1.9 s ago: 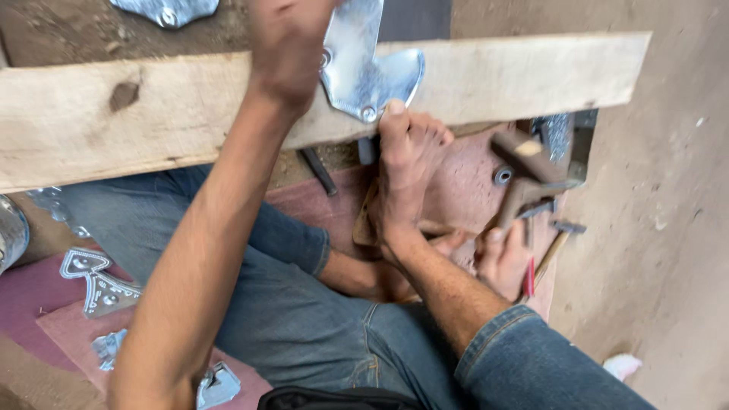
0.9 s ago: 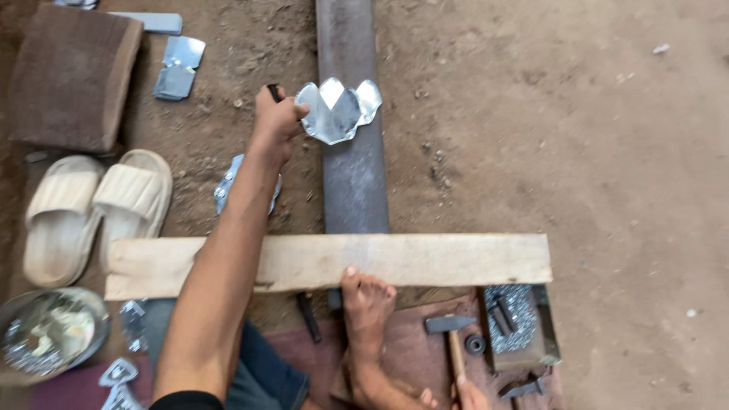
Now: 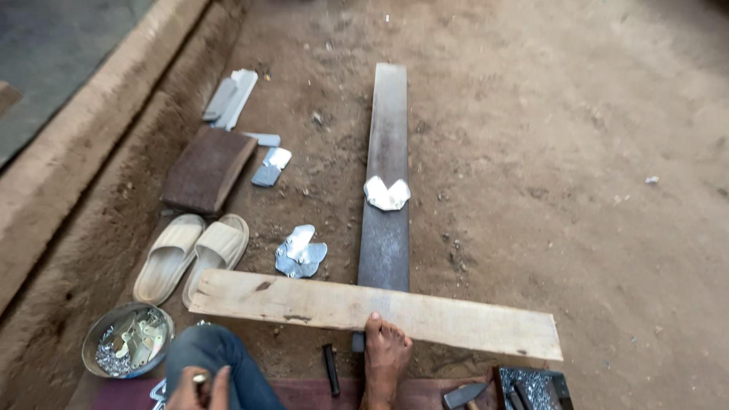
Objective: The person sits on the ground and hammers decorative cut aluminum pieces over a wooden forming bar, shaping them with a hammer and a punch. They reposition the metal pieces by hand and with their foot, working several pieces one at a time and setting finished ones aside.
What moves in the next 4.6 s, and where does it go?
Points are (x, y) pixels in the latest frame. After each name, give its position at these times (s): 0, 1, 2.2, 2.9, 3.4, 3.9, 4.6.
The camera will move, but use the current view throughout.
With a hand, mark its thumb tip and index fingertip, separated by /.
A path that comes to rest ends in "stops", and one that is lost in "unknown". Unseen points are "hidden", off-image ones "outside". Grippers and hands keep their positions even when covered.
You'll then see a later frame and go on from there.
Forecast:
dark steel punch: (202, 386) hidden (312, 252) (289, 269) hidden hidden (312, 207)
left hand: (225, 354)/(207, 370) (333, 398)/(334, 374) (309, 283)/(303, 256) (291, 307)/(280, 268) (298, 304)/(293, 264) (290, 290)/(283, 280) (306, 221)/(312, 207)
right hand: (376, 328)/(376, 314) (377, 352)/(378, 333) (380, 309)/(385, 288) (374, 311)/(386, 287) (373, 299)/(379, 279) (376, 291)/(376, 276) (387, 330)/(384, 314)

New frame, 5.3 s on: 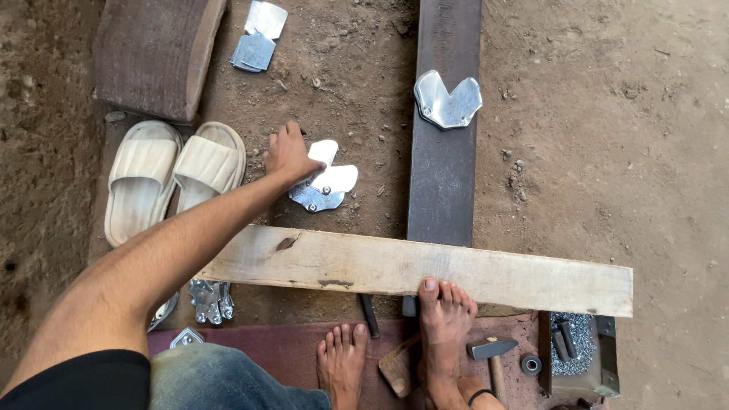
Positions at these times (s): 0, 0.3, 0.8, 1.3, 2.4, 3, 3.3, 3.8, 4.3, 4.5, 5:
V-shaped aluminum plate with rivets: (320, 195) (320, 195) (330, 154) (449, 167) (437, 164) stops
V-shaped aluminum plate with rivets: (325, 174) (325, 174) (337, 131) (451, 135) (452, 229) (449, 235) (439, 254) (440, 264) (437, 265) (437, 262) (459, 261)
dark steel punch: (302, 131) (321, 125) (359, 112) (410, 95) hidden (448, 201) (449, 221) hidden hidden hidden (456, 214)
left hand: (322, 176)/(296, 144) (325, 178)/(290, 140) (330, 134)/(317, 105) (430, 138)/(408, 101) (430, 214)/(431, 210) (431, 243)/(436, 201) (423, 260)/(440, 227) (426, 260)/(445, 227) (421, 274)/(447, 218) (424, 275)/(433, 214) (444, 270)/(442, 223)
right hand: (429, 292)/(431, 278) (429, 291)/(431, 278) (424, 290)/(427, 282) (422, 297)/(426, 287) (421, 306)/(425, 291) (423, 305)/(433, 293) (438, 314)/(451, 298) (439, 305)/(448, 288) (445, 299)/(448, 285) (438, 302)/(441, 287) (499, 288)/(515, 255)

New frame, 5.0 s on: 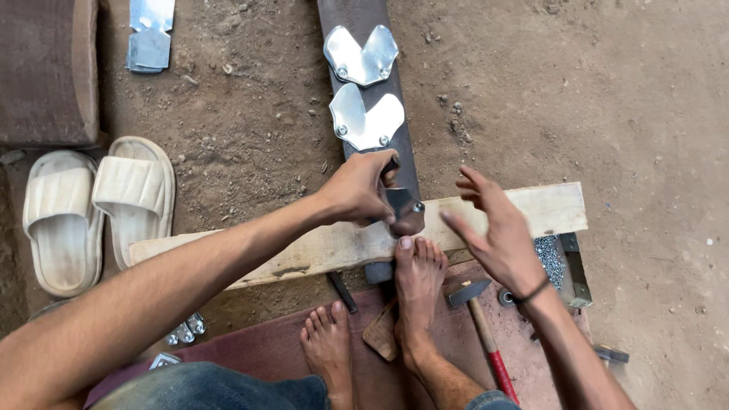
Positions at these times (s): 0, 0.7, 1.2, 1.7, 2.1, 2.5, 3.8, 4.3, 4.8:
V-shaped aluminum plate with rivets: (399, 208) (405, 199) (390, 201) (375, 208) (378, 208) (378, 207) (386, 220) stops
large hammer with red-ended wooden handle: (480, 323) (480, 323) (480, 323) (480, 323) (480, 323) (480, 323) (479, 268) (459, 253) (463, 263)
dark steel punch: (391, 165) (363, 161) (358, 155) (371, 172) (377, 173) hidden (406, 175) stops
left hand: (392, 222)/(380, 177) (393, 171)/(365, 165) (384, 189)/(367, 175) (373, 215)/(359, 181) (377, 217)/(369, 180) (384, 202)/(359, 151) (405, 182)/(416, 159) (406, 187)/(417, 166) (409, 186)/(420, 168)
right hand: (447, 225)/(456, 191) (448, 187)/(422, 189) (420, 197)/(409, 189) (399, 207)/(401, 191) (399, 211)/(402, 192) (421, 220)/(426, 193) (460, 281)/(460, 281) (462, 287)/(465, 289) (455, 284)/(460, 277)

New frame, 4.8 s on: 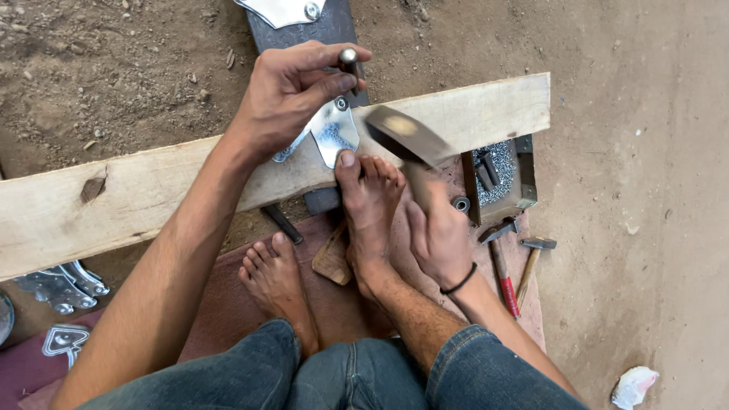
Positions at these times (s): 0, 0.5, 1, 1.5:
large hammer with red-ended wooden handle: (417, 177) (414, 162) (476, 139) (535, 129)
dark steel punch: (350, 71) (365, 94) (369, 99) (372, 100)
left hand: (350, 83)/(364, 56) (361, 105)/(379, 84) (361, 107)/(377, 88) (362, 110)/(377, 91)
right hand: (409, 201)/(413, 193) (409, 199)/(418, 196) (470, 201)/(461, 203) (495, 196)/(473, 197)

